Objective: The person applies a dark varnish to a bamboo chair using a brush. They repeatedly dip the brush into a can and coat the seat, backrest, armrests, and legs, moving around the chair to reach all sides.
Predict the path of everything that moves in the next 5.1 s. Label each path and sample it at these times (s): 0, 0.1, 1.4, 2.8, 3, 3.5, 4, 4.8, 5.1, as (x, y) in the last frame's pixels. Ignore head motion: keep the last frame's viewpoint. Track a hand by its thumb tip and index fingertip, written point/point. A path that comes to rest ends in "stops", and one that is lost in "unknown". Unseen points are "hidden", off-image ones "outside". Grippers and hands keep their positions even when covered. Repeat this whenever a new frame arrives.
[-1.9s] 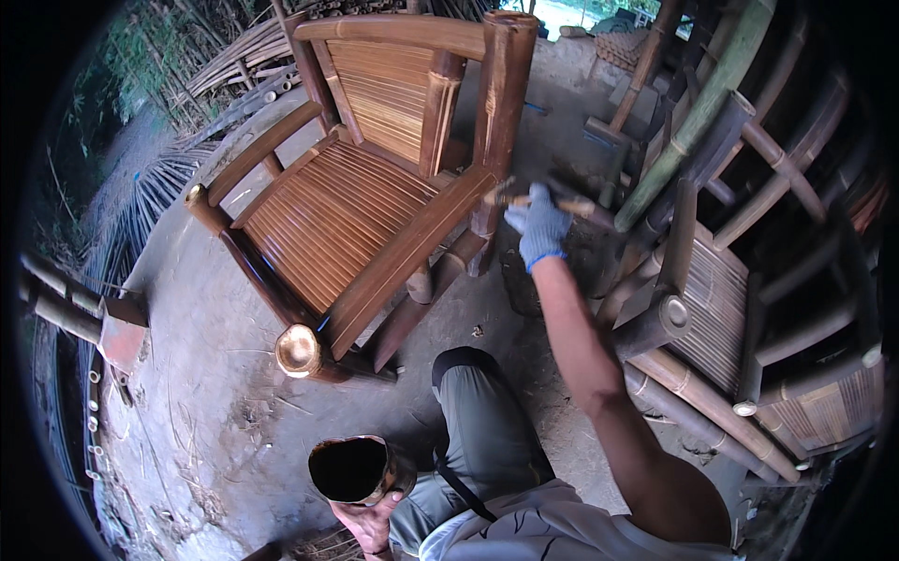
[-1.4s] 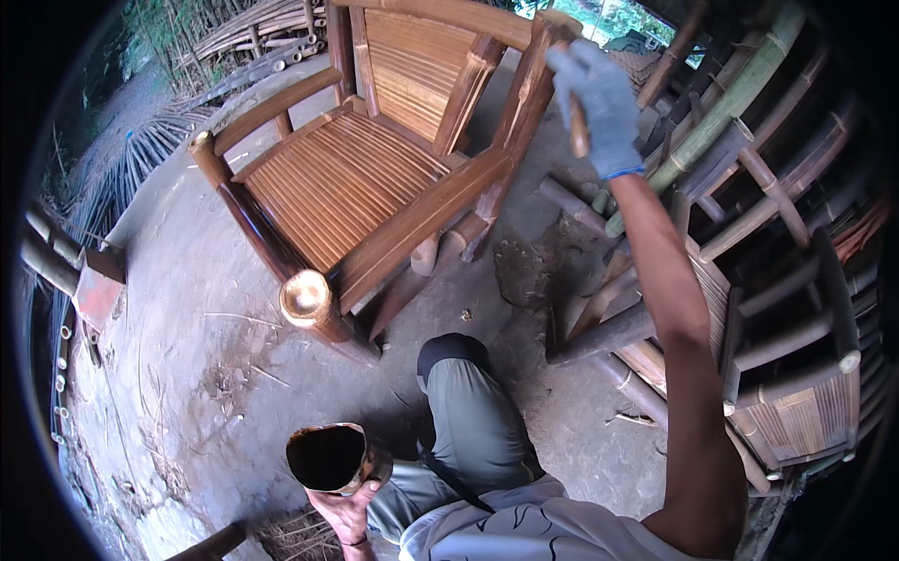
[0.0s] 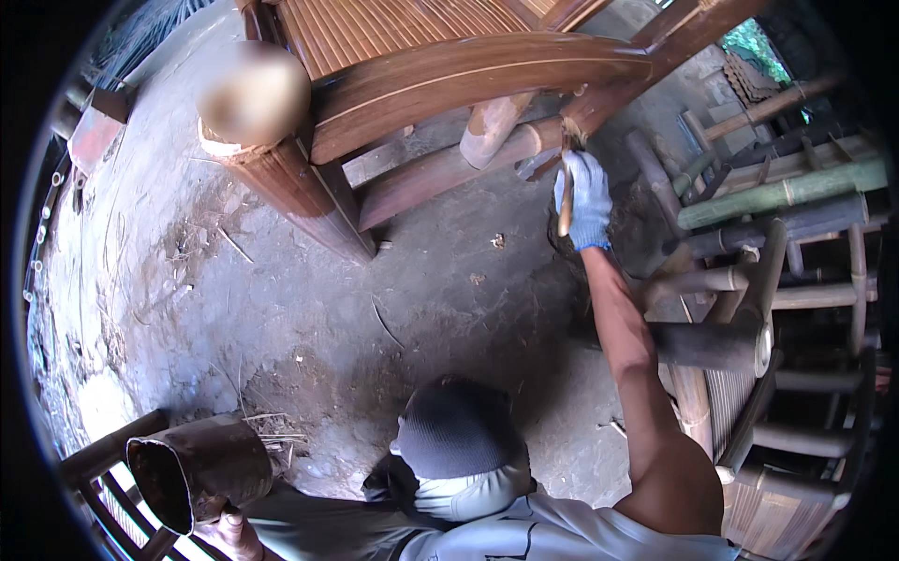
wooden-handled paintbrush: (569, 171) (559, 174) (508, 181) (599, 120) (565, 136) (430, 188) (422, 174) (449, 201) (428, 161)
metal varnish can: (199, 470) (201, 475) (192, 484) (186, 434) (188, 439) (183, 456) (189, 450) (210, 429) (221, 430)
left hand: (221, 515)/(201, 472) (217, 518)/(194, 478) (212, 525)/(184, 498) (201, 481)/(154, 428) (203, 486)/(154, 434) (198, 499)/(155, 451) (205, 493)/(157, 442) (232, 471)/(189, 415) (245, 477)/(195, 410)
right hand: (564, 174)/(569, 153) (555, 177)/(562, 158) (502, 184)/(498, 173) (581, 113)/(594, 97) (561, 137)/(573, 123) (407, 177)/(425, 149) (413, 180)/(407, 153) (441, 203)/(442, 177) (423, 170)/(433, 150)

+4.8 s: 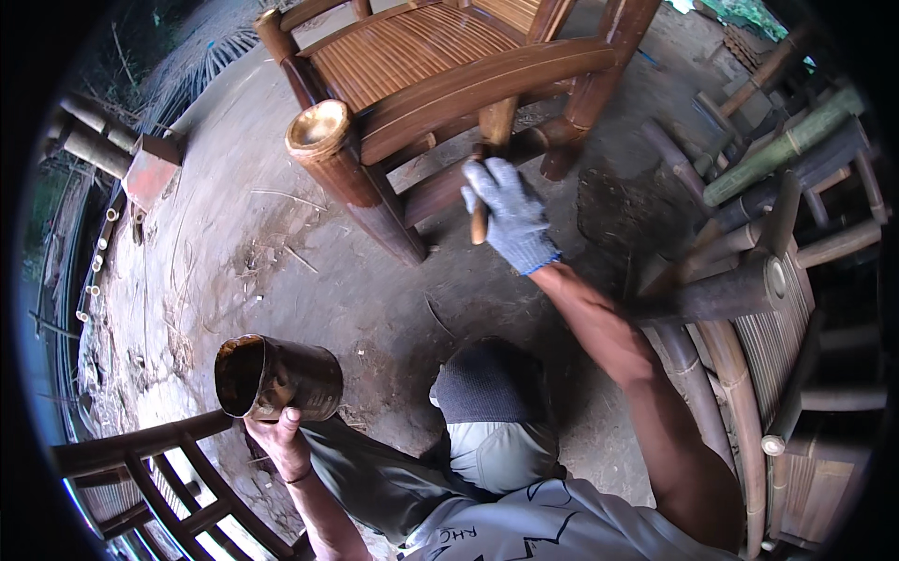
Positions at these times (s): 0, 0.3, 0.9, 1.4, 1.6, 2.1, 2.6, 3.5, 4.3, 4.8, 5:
wooden-handled paintbrush: (479, 189) (462, 163) (531, 192) (553, 142) (477, 193) (471, 200) (372, 366) (426, 271) (421, 287) (422, 269) (423, 286)
metal varnish can: (278, 380) (288, 377) (290, 356) (308, 347) (313, 353) (330, 362) (401, 366) (379, 357) (246, 419) (250, 422) (252, 431)
left hand: (292, 411)/(260, 373) (303, 412)/(267, 365) (295, 396)/(260, 348) (322, 383)/(287, 339) (331, 385)/(293, 342) (376, 399)/(325, 349) (434, 417)/(352, 341) (420, 411)/(340, 338) (284, 454)/(237, 418) (278, 455)/(244, 425) (273, 462)/(248, 436)
right hand: (474, 192)/(471, 171) (459, 170)/(464, 154) (534, 198)/(522, 182) (547, 132)/(549, 126) (470, 184)/(477, 174) (471, 198)/(466, 179) (381, 390)/(358, 350) (442, 263)/(427, 238) (427, 285)/(403, 279) (427, 272)/(401, 271) (421, 289)/(414, 286)

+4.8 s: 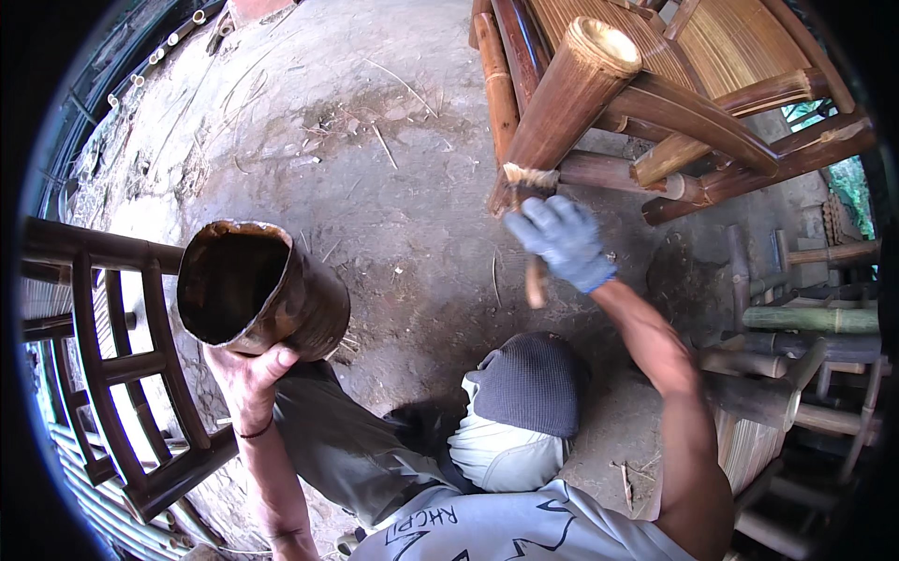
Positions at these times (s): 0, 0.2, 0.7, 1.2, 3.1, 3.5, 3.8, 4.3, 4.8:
wooden-handled paintbrush: (531, 227) (494, 242) (565, 214) (529, 227) (704, 194) (656, 220) (702, 228) (534, 215) (609, 229)
metal varnish can: (261, 292) (255, 304) (249, 277) (264, 257) (332, 220) (332, 235) (339, 223) (325, 253) (304, 270)
left hand: (287, 353)/(245, 291) (271, 359)/(241, 306) (243, 319)/(210, 266) (250, 302)/(219, 245) (317, 274)/(288, 207) (327, 274)/(299, 212) (331, 261)/(305, 198) (323, 298)/(290, 244) (302, 320)/(274, 259)
right hand: (531, 232)/(512, 217) (491, 244)/(485, 237) (557, 212)/(559, 201) (532, 215)/(532, 210) (697, 177)/(693, 179) (655, 208)/(670, 200) (706, 220)/(706, 217) (548, 213)/(537, 204) (611, 213)/(610, 206)

